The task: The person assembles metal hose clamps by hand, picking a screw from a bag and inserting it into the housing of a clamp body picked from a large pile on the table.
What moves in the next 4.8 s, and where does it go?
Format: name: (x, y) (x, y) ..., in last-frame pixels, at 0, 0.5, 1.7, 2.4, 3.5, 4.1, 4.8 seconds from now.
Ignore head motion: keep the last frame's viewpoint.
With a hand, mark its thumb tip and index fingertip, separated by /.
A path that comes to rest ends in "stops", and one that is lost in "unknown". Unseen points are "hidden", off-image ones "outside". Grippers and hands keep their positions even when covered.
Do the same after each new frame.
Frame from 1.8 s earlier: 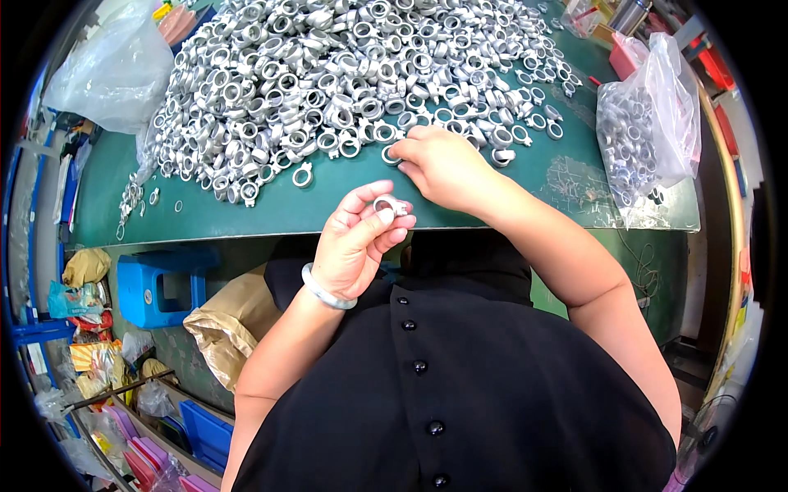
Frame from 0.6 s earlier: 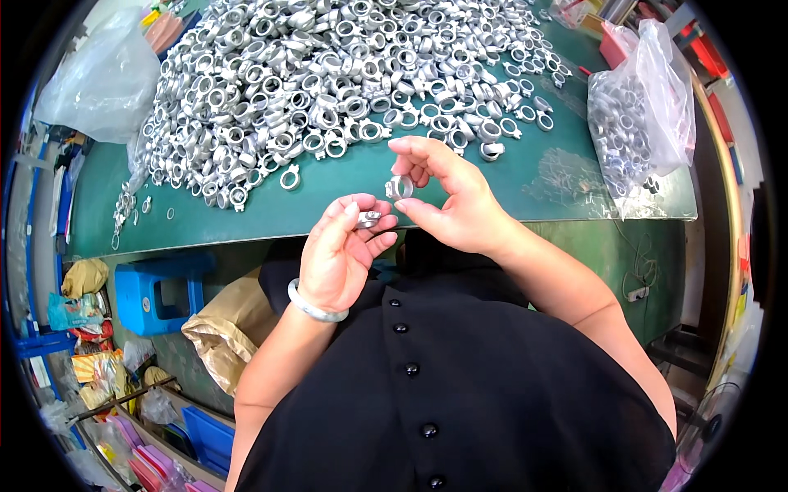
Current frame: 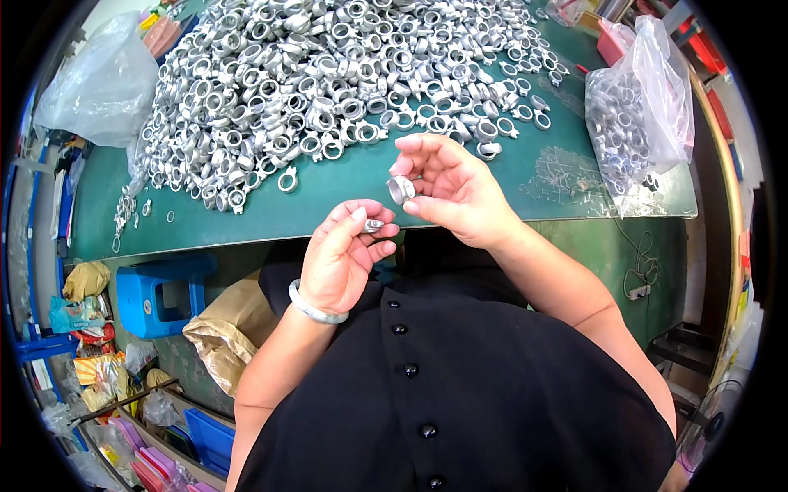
silver metal clamp ring: (372, 225) (379, 229) (388, 246) (406, 243) (396, 242) (388, 249) (385, 256)
silver metal clamp ring: (400, 189) (404, 190) (470, 172) (416, 212) (439, 202) (410, 237) (399, 248)
left hand: (356, 209)/(374, 207) (363, 211)/(382, 210) (389, 209)/(411, 217) (404, 213)/(418, 206) (392, 209)/(411, 209) (387, 201)/(422, 213) (399, 223)/(410, 228)
right hand: (412, 206)/(400, 145) (429, 195)/(400, 147) (474, 189)/(476, 164) (424, 227)/(423, 182) (459, 210)/(436, 176) (431, 238)/(411, 215) (484, 148)/(493, 128)

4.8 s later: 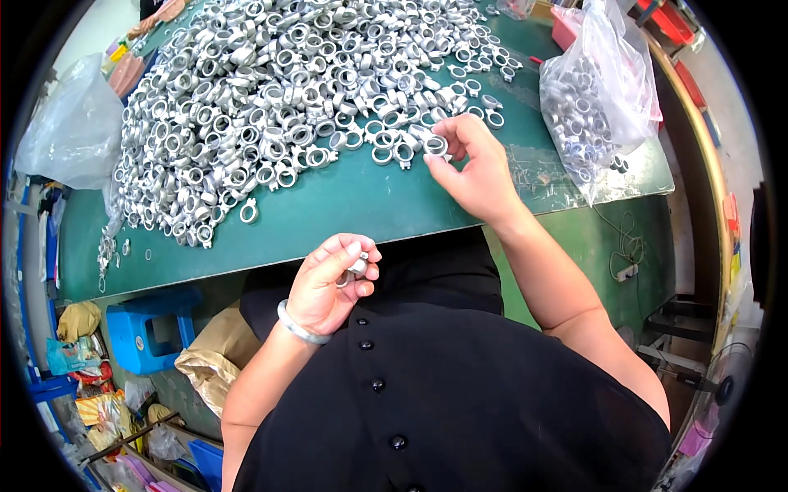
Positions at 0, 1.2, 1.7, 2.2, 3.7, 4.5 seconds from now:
silver metal clamp ring: (357, 267) hidden hidden hidden (374, 275) (370, 274)
silver metal clamp ring: (435, 145) (412, 180) (414, 179) (416, 185) (382, 238) (377, 251)
right hand: (433, 157)/(440, 136) (413, 201)/(429, 135) (418, 200)/(411, 161) (435, 190)/(406, 160) (398, 248)/(376, 190) (433, 166)/(460, 156)

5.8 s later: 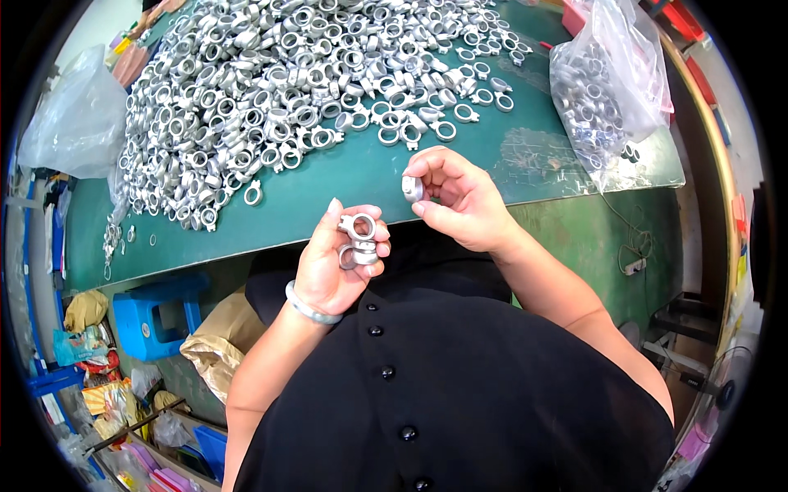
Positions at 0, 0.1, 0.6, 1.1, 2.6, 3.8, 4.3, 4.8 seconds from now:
silver metal clamp ring: (348, 257) (348, 257) (353, 260) (356, 260) (358, 258) (243, 317) hidden hidden
silver metal clamp ring: (364, 255) (364, 255) (371, 255) (374, 257) (373, 251) (254, 311) hidden hidden
silver metal clamp ring: (361, 226) (359, 227) (359, 233) (365, 232) (375, 223) (248, 301) hidden hidden
silver metal clamp ring: (412, 188) (409, 190) (407, 192) (414, 188) (412, 201) (234, 293) hidden hidden
silver metal clamp ring: hidden hidden hidden hidden hidden hidden (406, 109) (383, 141)
left hand: (328, 200)/(372, 212) (326, 201)/(370, 214) (333, 204)/(378, 215) (339, 206)/(384, 214) (359, 222)/(375, 189) (229, 289)/(236, 274) (202, 354)/(202, 355) (186, 343)/(178, 341)
right hand: (420, 207)/(413, 176) (416, 210)/(408, 176) (409, 212)/(404, 176) (421, 207)/(406, 172) (430, 197)/(402, 182) (396, 136)/(406, 113) (403, 120)/(406, 107) (391, 152)/(381, 123)

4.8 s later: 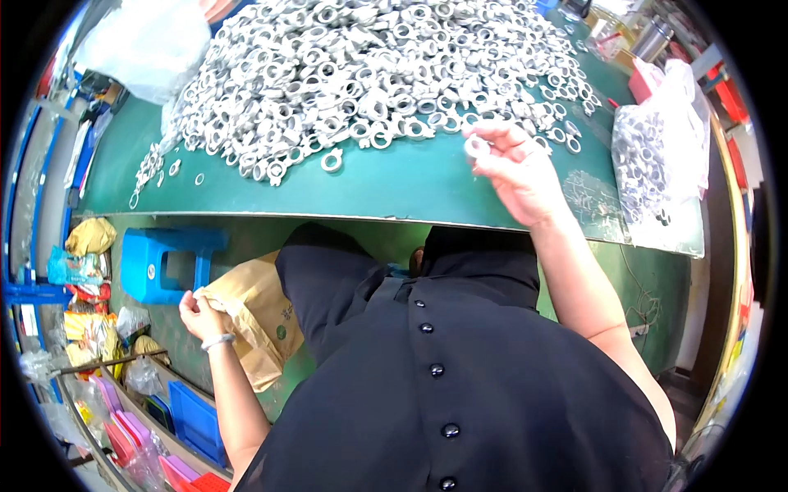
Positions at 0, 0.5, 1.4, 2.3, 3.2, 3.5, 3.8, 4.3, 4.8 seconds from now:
silver metal clamp ring: (477, 148) (440, 205) (437, 205) (435, 204) (432, 202) (432, 207) (431, 211) (421, 215) (430, 239)
silver metal clamp ring: (498, 149) (498, 149) (498, 149) (498, 149) (498, 149) (498, 149) (498, 149) (496, 154) (464, 191)
left hand: (197, 295)/(188, 291) (446, 224)/(445, 201) (426, 216)/(445, 195) (426, 211)/(445, 198) (436, 217)/(428, 188) (435, 224)/(424, 191) (439, 224)/(426, 197) (414, 199)/(423, 211) (442, 202)/(451, 196)
right hand: (483, 159)/(478, 132) (447, 224)/(440, 166) (451, 219)/(456, 163) (450, 226)/(450, 183) (455, 213)/(449, 197) (458, 217)/(450, 200) (458, 219)/(451, 202) (495, 171)/(498, 161) (462, 210)/(466, 192)

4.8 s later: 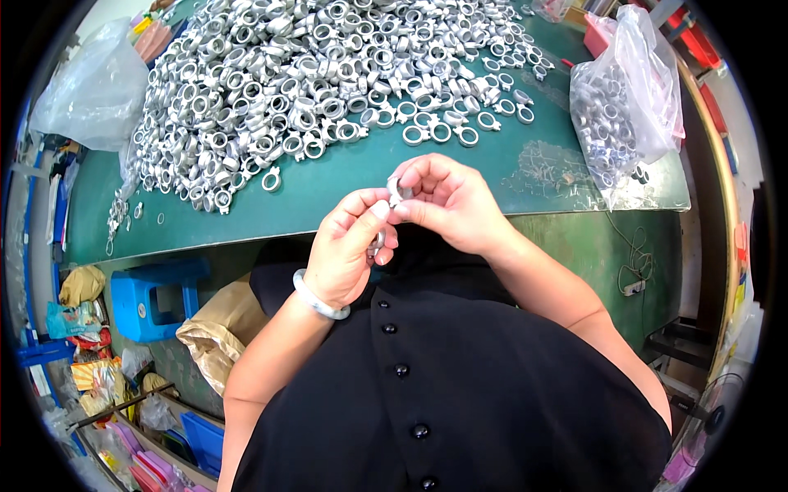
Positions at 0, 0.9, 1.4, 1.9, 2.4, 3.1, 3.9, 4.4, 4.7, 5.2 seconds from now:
silver metal clamp ring: (374, 245) (363, 241) (365, 241) (380, 255) (372, 262) stops
silver metal clamp ring: (398, 191) (405, 196) (414, 195) (399, 230) (369, 251) stops
silver metal clamp ring: (414, 135) (414, 135) (414, 135) (414, 135) (413, 137) (387, 212) (392, 215) (385, 215) stops
left hand: (380, 205)/(391, 196) (351, 196)/(380, 210) (352, 199)/(379, 214) (360, 201)/(397, 220) (363, 210)/(393, 228) (364, 205)/(390, 215) (368, 208)/(398, 216) (362, 213)/(402, 207) (359, 219)/(402, 207) (364, 219)/(403, 209)
right hand: (403, 209)/(404, 189) (414, 208)/(395, 179) (434, 200)/(400, 174) (412, 240)/(383, 215) (417, 147)/(414, 129) (402, 226)/(377, 172) (404, 222)/(378, 181) (408, 223)/(400, 149) (463, 150)/(459, 129) (438, 142)/(449, 117)

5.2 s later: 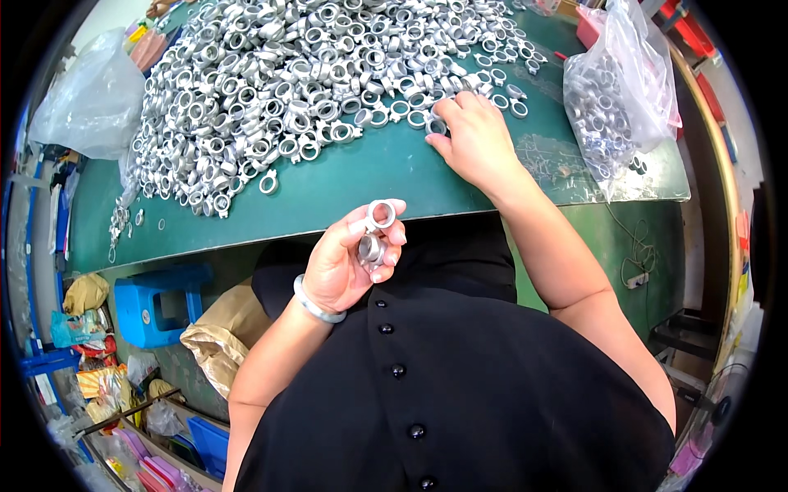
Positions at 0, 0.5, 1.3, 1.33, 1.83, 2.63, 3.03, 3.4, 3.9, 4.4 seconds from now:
silver metal clamp ring: (369, 255) (370, 257) (373, 256) (373, 256) (371, 265) (378, 273) (372, 272) (374, 274) (377, 276) hidden
silver metal clamp ring: (371, 246) (371, 248) (375, 249) (375, 249) (373, 259) (379, 266) (374, 267) (376, 269) (379, 271) hidden
silver metal clamp ring: (380, 214) (375, 219) (374, 226) (374, 226) (380, 240) (381, 257) (377, 256) (379, 259) (383, 262) hidden
silver metal clamp ring: (437, 127) (430, 131) (422, 168) (423, 168) (454, 153) hidden hidden hidden hidden hidden
silver metal clamp ring: (461, 132) (461, 132) (461, 132) (461, 132) (461, 132) (461, 132) (453, 139) (439, 159) (447, 169) (456, 170)
left hand: (360, 217)/(399, 206) (350, 217)/(398, 215) (358, 215)/(389, 212) (358, 214)/(389, 214) (362, 223)/(387, 227) (377, 254)/(390, 242) stops
right hand: (433, 139)/(443, 114) (435, 143)/(439, 138) (417, 187)/(425, 126) (416, 188)/(425, 128) (441, 171)/(450, 121) (477, 139)/(482, 116) (451, 156)/(451, 132) (434, 177)/(447, 119) (441, 190)/(457, 124) (451, 189)/(470, 126)

